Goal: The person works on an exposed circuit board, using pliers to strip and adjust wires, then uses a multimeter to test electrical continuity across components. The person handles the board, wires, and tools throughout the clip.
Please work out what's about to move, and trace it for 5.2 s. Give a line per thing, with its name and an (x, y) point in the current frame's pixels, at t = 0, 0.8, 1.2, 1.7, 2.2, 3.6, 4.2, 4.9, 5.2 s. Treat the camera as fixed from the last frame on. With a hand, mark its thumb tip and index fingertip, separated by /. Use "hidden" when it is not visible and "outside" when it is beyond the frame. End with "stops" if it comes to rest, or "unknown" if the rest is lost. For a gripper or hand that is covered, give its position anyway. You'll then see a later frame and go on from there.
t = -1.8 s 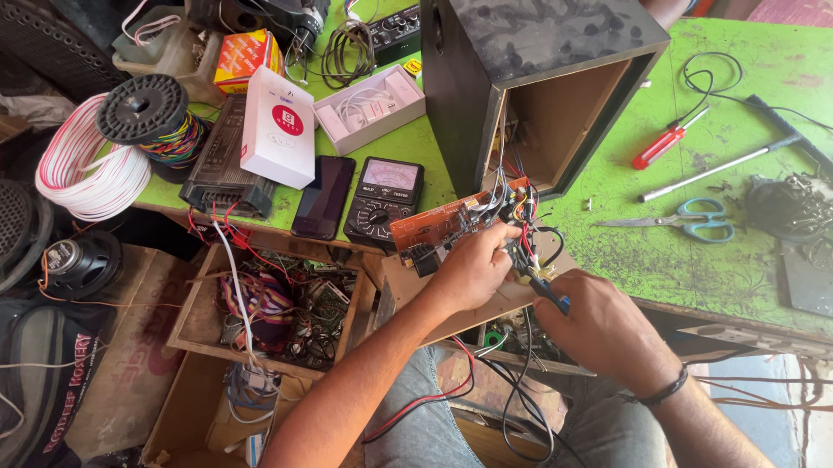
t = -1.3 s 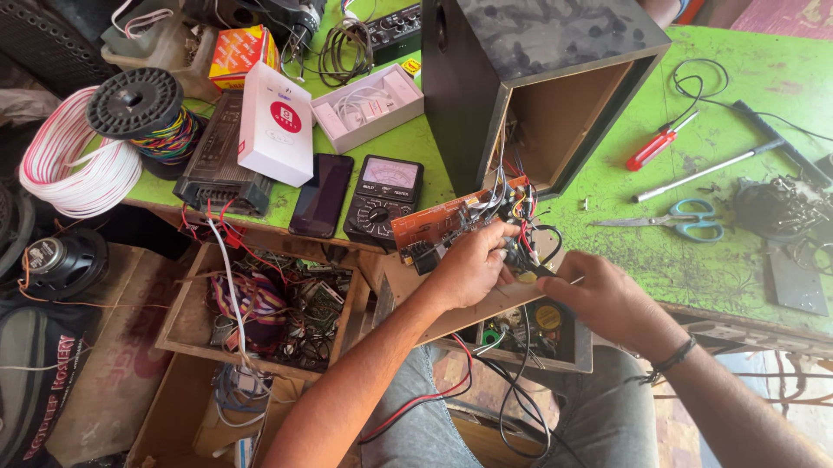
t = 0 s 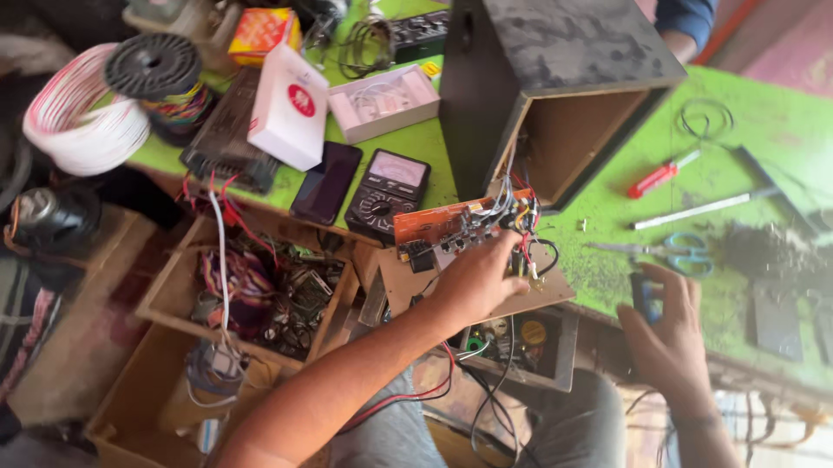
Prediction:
blue-handled cutting pliers: (643, 291) (642, 263) stops
orange circuit board on wooden panel: (471, 255) (498, 260) (496, 255) (499, 248) (504, 260) (495, 272) (493, 268) (488, 263) (485, 262)
small dark piece of tape: hidden hidden hidden hidden (525, 348) (712, 277) (730, 277) stops
left hand: (531, 285)/(517, 240) (544, 277)/(565, 240) (546, 265)/(557, 242) (549, 247)/(558, 217) (521, 362)/(517, 321) (566, 273)/(557, 253) (581, 274)/(560, 257) (576, 266)/(574, 267) (573, 267)/(574, 263)
right hand: (618, 308)/(630, 266) (546, 288)/(560, 261) (546, 280)/(552, 261) (542, 276)/(548, 269) (598, 321)/(602, 291) (690, 289)/(694, 284) (620, 308)/(639, 284) (584, 277)/(589, 291) (584, 275)/(582, 280)

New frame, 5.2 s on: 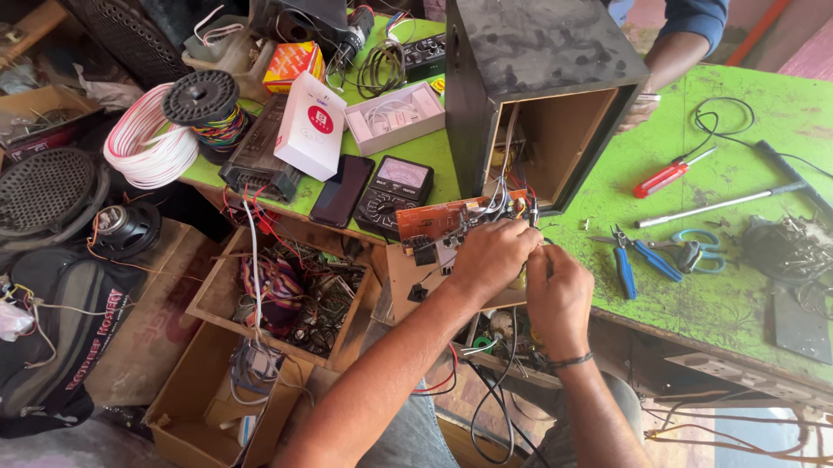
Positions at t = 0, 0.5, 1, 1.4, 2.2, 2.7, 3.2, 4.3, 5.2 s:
orange circuit board on wooden panel: (469, 252) (490, 252) (490, 251) (477, 249) stops
red multimeter probe: hidden hidden hidden hidden hidden hidden hidden (266, 369) (278, 404)
left hand: (531, 247)/(532, 244) (543, 231)/(535, 231) (553, 245)/(544, 237) (471, 171)/(470, 159) (387, 405)/(378, 392) (450, 445)/(448, 451) (411, 417)/(421, 389) (281, 369)/(291, 371) (268, 349)/(289, 349)
right hand: (538, 253)/(539, 259) (658, 260)/(660, 252) (650, 271)/(664, 260) (651, 271)/(661, 271) (505, 407)/(502, 412) (487, 425)/(489, 432) (482, 417)/(485, 428) (358, 197)/(367, 188) (343, 176)/(349, 149)

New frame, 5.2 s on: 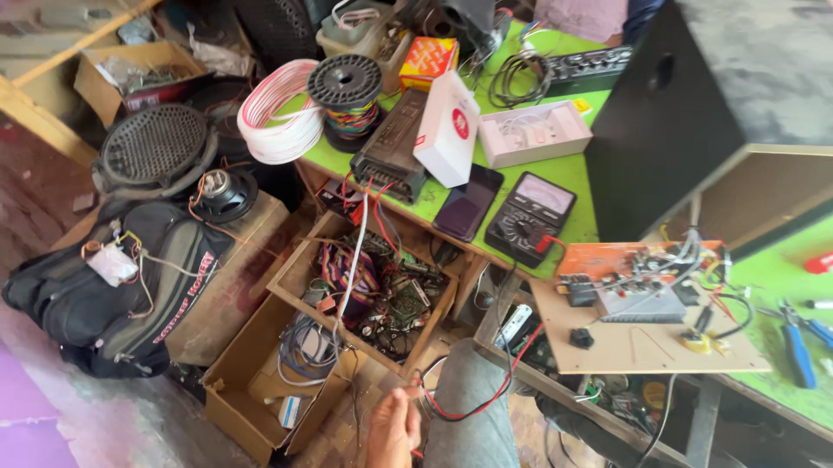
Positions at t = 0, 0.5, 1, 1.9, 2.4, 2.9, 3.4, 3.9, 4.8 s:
red multimeter probe: (415, 450) (496, 401) (449, 378) (446, 364) (457, 466) outside outside outside outside
black power plug with cord: hidden hidden hidden hidden (536, 449) (651, 457) outside outside outside
left hand: (408, 384)/(426, 386) (508, 421)/(517, 418) (468, 397)/(479, 401) (460, 380)/(470, 385) (539, 451)/(557, 447) outside outside outside outside
right hand: (681, 259)/(683, 222) (615, 228)/(612, 207) (522, 236)/(545, 225) (522, 226)/(544, 224) (551, 450)/(541, 440) outside outside/(605, 463) outside outside

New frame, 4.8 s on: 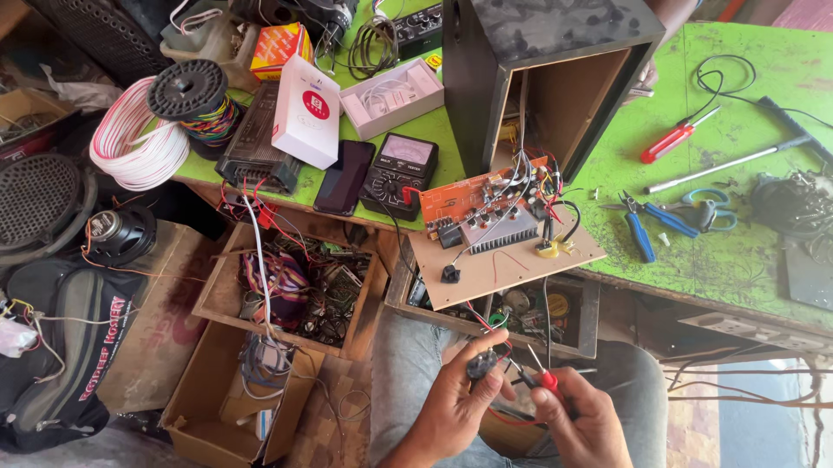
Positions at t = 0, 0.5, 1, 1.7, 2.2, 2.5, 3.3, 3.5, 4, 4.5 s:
red multimeter probe: (547, 381) (519, 378) (531, 376) (521, 382) (616, 337) (614, 404) (533, 405) (532, 404) (597, 268) (586, 268)
black multimeter probe: (526, 380) (500, 378) (506, 385) (496, 391) (471, 417) (499, 419) (499, 409) (499, 410) (492, 419) (491, 414)
black power plug with cord: (483, 364) (464, 377) (464, 376) (462, 376) (426, 376) (455, 380) (461, 379) (461, 379) (453, 391) (452, 387)
left hand: (504, 375)/(509, 339) (484, 369)/(494, 361) (487, 368)/(493, 363) (485, 373)/(488, 370) (443, 379)/(445, 379) (476, 385)/(477, 387) (488, 378)/(486, 381) (487, 378)/(485, 380) (480, 389)/(478, 392) (480, 388)/(478, 390)
right hand: (536, 394)/(533, 389) (510, 390)/(517, 394) (518, 389)/(510, 387) (510, 393)/(502, 393) (626, 370)/(632, 336) (605, 415)/(586, 394) (548, 405)/(541, 398) (542, 404)/(526, 395) (569, 257)/(573, 244) (561, 257)/(563, 245)

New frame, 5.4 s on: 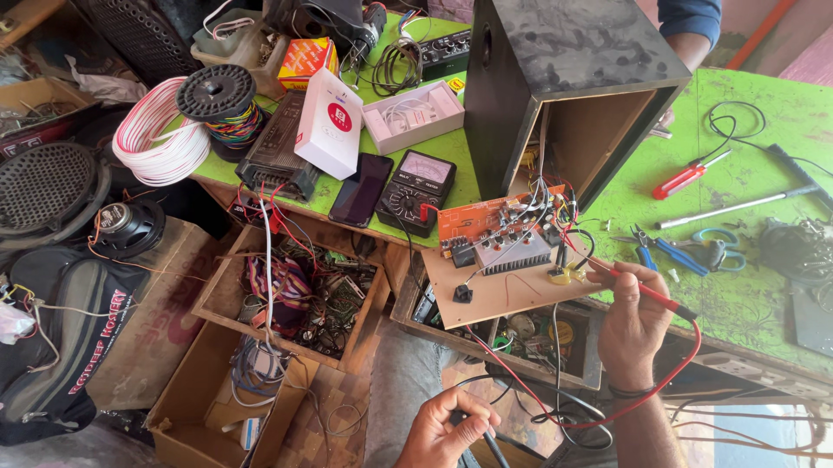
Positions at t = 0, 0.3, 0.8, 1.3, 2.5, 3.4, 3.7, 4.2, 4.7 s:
red multimeter probe: (644, 290) (643, 289) (638, 255) (638, 251) (613, 254) (500, 440) (500, 455) (509, 450) (545, 431)
black multimeter probe: (496, 450) (495, 450) (490, 448) (488, 447) (484, 444) (475, 415) (481, 423) (486, 429) (473, 429)
black power plug with cord: (458, 417) (458, 418) (453, 418) (451, 416) (446, 417) (436, 394) (462, 399) (454, 415) (437, 401)
left hand: (485, 419)/(483, 423) (483, 419)/(481, 422) (478, 419)/(477, 421) (475, 418)/(475, 420) (470, 414)/(468, 419) (458, 389)/(458, 396) (457, 395)/(478, 396) (467, 409)/(487, 418) (446, 389)/(462, 406)
right hand: (627, 276)/(617, 267) (624, 274)/(613, 267) (607, 249)/(605, 252) (607, 245)/(602, 250) (592, 252)/(587, 254) (504, 441)/(505, 403) (492, 450)/(492, 421) (505, 457)/(494, 422) (516, 417)/(509, 394)

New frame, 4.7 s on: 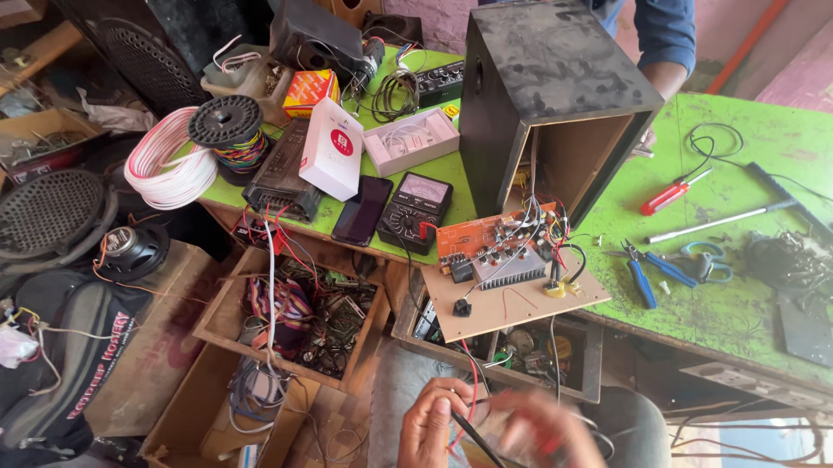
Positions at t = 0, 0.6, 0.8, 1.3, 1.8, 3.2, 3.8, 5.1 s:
red multimeter probe: (547, 439) (525, 461) (605, 402) (585, 324) (588, 324) (587, 326) (590, 327) (595, 326)
black multimeter probe: (476, 438) (486, 427) (505, 438) (501, 432) stops
right hand: (518, 427)/(511, 404) (513, 445)/(500, 427) (566, 372)/(571, 337) (565, 312)/(571, 291) (567, 310)/(568, 293) (566, 310)/(565, 297) (568, 310)/(567, 296) (573, 305)/(569, 294)

